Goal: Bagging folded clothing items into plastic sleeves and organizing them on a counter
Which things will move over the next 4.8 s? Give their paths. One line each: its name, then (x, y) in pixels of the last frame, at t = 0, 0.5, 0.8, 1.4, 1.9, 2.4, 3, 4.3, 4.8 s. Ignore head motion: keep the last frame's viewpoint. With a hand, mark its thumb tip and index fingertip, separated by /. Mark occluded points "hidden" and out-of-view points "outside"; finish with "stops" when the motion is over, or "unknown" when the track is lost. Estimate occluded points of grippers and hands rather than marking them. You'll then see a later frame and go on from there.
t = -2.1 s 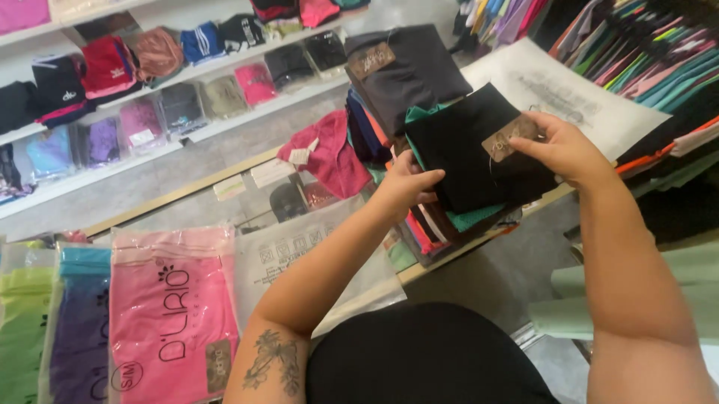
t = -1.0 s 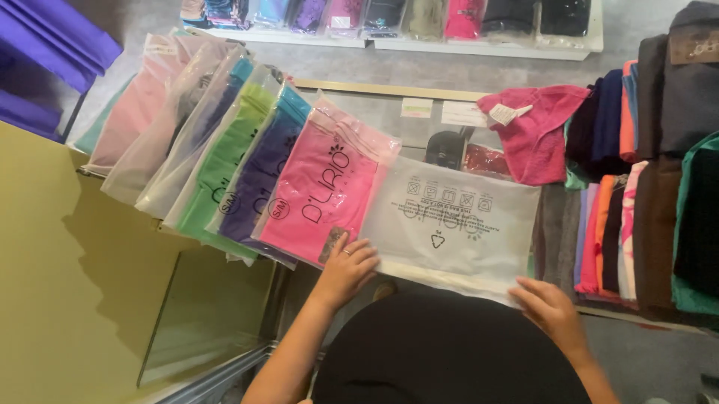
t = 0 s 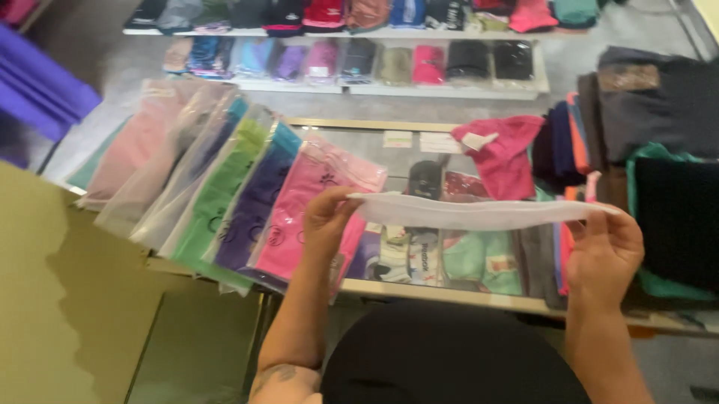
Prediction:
frosted printed plastic sleeve: (477, 212) (423, 216) (411, 231) (406, 227) (413, 195) (408, 184) (398, 206) outside outside
left hand: (359, 202)/(356, 195) (368, 188)/(366, 184) (355, 179)/(354, 176) (377, 171)/(380, 174) (331, 161)/(339, 167) (306, 161)/(312, 164) (314, 181)/(320, 183) unknown
right hand: (596, 213)/(601, 216) (474, 191)/(477, 184) (453, 163)/(448, 157) (384, 173)/(387, 169) (442, 162)/(448, 159) (507, 162)/(515, 160) (476, 218)/(478, 198) outside outside

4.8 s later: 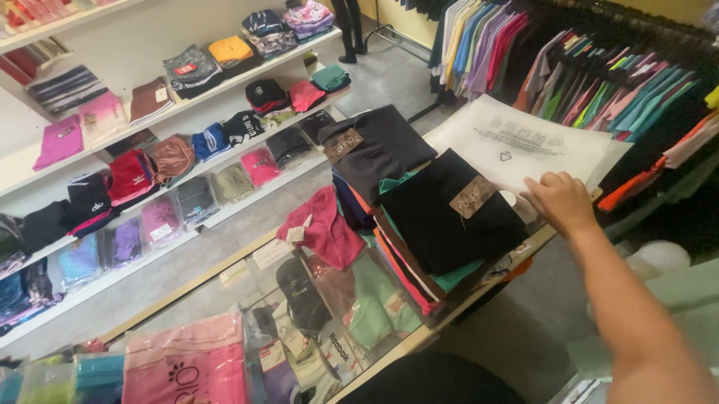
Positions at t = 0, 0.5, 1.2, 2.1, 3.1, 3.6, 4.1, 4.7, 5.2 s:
frosted printed plastic sleeve: (526, 146) (433, 140) hidden hidden hidden hidden hidden hidden hidden
frosted D'Lirio S/M plastic sleeve: (185, 365) outside outside (264, 306) (258, 305) (255, 294) (257, 303) (257, 306) (217, 271)
pink ombre leggings: (185, 370) outside outside (266, 304) (262, 307) (258, 295) (260, 303) (263, 303) (214, 264)
magenta cloth with white label: (322, 228) (322, 228) (313, 234) (293, 328) (236, 261) (269, 331) (300, 225) (367, 302) (357, 310)

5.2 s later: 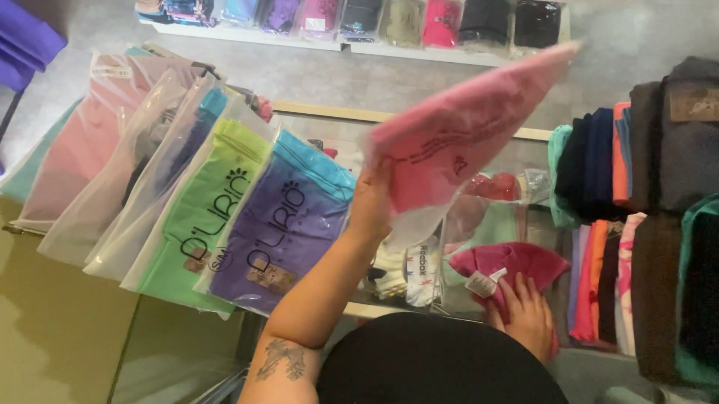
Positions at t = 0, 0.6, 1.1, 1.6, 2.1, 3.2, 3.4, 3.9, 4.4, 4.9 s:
frosted D'Lirio S/M plastic sleeve: (455, 146) (442, 182) (443, 177) (436, 175) (453, 169) (444, 180) (446, 181) (473, 186) (446, 203) (472, 224)
pink ombre leggings: (461, 137) (439, 173) (440, 170) (434, 170) (449, 163) (442, 174) (443, 176) (474, 182) (446, 203) (471, 217)
magenta cloth with white label: (511, 275) (553, 254) (416, 210) (520, 144) (380, 188) (305, 195) (309, 221) (312, 231) stops
left hand: (387, 162)/(396, 158) (392, 239)/(390, 240) (407, 266)/(406, 253) (413, 265)/(408, 244) (413, 268)/(408, 246) (429, 259)/(435, 256) (419, 254)/(423, 244) (447, 218)/(450, 210) (364, 186)/(358, 180) (394, 211)/(390, 207)
right hand: (493, 308)/(503, 280) (548, 270)/(565, 252) (403, 230)/(396, 207) (508, 149)/(505, 131) (369, 206)/(359, 184) (308, 213)/(304, 185) (310, 257)/(300, 216) (471, 238)/(481, 213) (539, 219)/(548, 217) (506, 243)/(516, 231)

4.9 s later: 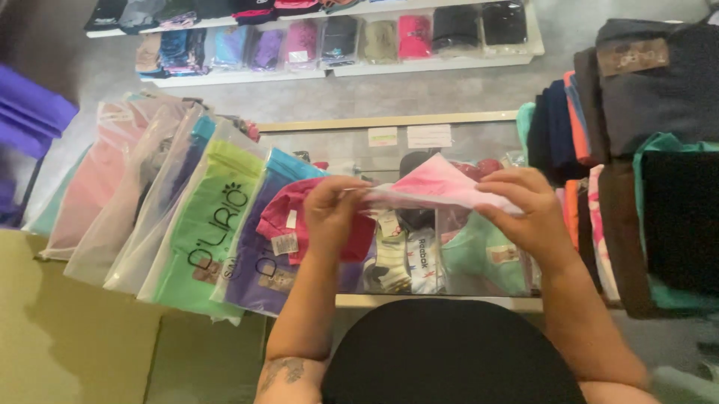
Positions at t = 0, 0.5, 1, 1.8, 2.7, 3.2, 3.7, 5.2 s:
frosted D'Lirio S/M plastic sleeve: (438, 189) (424, 192) (432, 192) (405, 178) (426, 204) (420, 201) (425, 207) (431, 191)
pink ombre leggings: (436, 183) (423, 187) (431, 185) (382, 177) (436, 210) (428, 205) (435, 214) (435, 195)
left hand: (367, 189)/(362, 184) (404, 204)/(401, 196) (411, 194)/(408, 186) (418, 190)/(412, 181) (416, 187)/(408, 187) (406, 190)/(395, 185) (407, 189)/(407, 197) (444, 244)/(443, 240)
right hand: (474, 202)/(480, 189) (421, 211)/(419, 209) (421, 212)/(411, 208) (413, 185)/(416, 174) (415, 184)/(421, 183) (425, 177)/(433, 174) (417, 201)/(428, 195) (496, 167)/(484, 144)

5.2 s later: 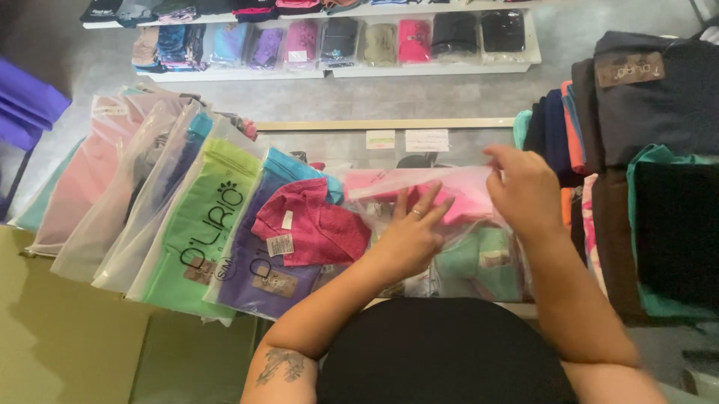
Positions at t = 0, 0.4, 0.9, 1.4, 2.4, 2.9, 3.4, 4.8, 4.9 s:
frosted D'Lirio S/M plastic sleeve: (429, 196) (414, 206) (420, 222) (422, 226) (406, 264) (405, 223) stops
pink ombre leggings: (433, 200) (423, 214) (421, 215) (424, 221) (486, 161) (524, 166) (458, 226) (450, 229) (451, 230)
left hand: (440, 249)/(439, 246) (430, 269)/(431, 265) (404, 267)/(403, 249) (368, 231)/(374, 216) (371, 242)/(375, 226) (412, 234)/(434, 211) (369, 221)/(372, 214) (490, 238)/(477, 205) (491, 237)/(479, 204)
right hand: (494, 174)/(483, 151) (460, 198)/(461, 188) (397, 264)/(392, 249) (379, 237)/(370, 221) (575, 149)/(558, 97) (685, 145)/(627, 72) (513, 236)/(555, 207) (481, 235)/(483, 220) (486, 232)/(486, 222)

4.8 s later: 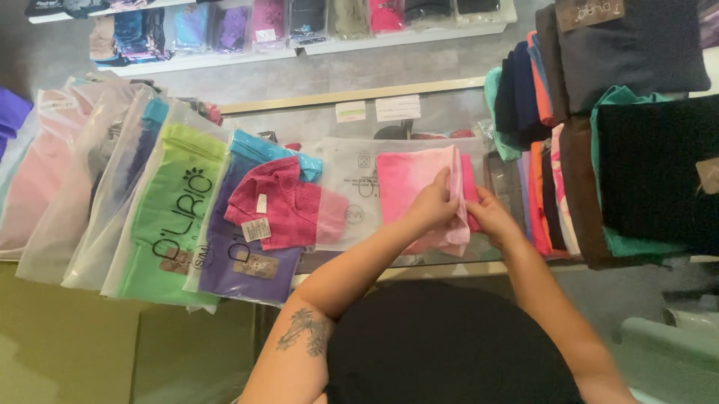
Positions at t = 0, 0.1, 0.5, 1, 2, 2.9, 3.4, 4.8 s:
pink ombre leggings: (425, 196) (425, 198) (423, 198) (409, 206) (420, 224) (433, 233) (419, 219) (422, 214)
left hand: (463, 201)/(449, 170) (463, 200)/(451, 169) (414, 193)/(417, 179) (358, 178)/(388, 168) (401, 213)/(398, 201) (417, 221)/(415, 210) (402, 209)/(391, 194) (412, 205)/(397, 196)
right hand: (456, 199)/(457, 185) (460, 196)/(460, 186) (445, 204)/(457, 183) (433, 200)/(440, 171) (388, 177)/(389, 164) (390, 190)/(388, 172) (415, 166)/(428, 135) (441, 203)/(449, 194)

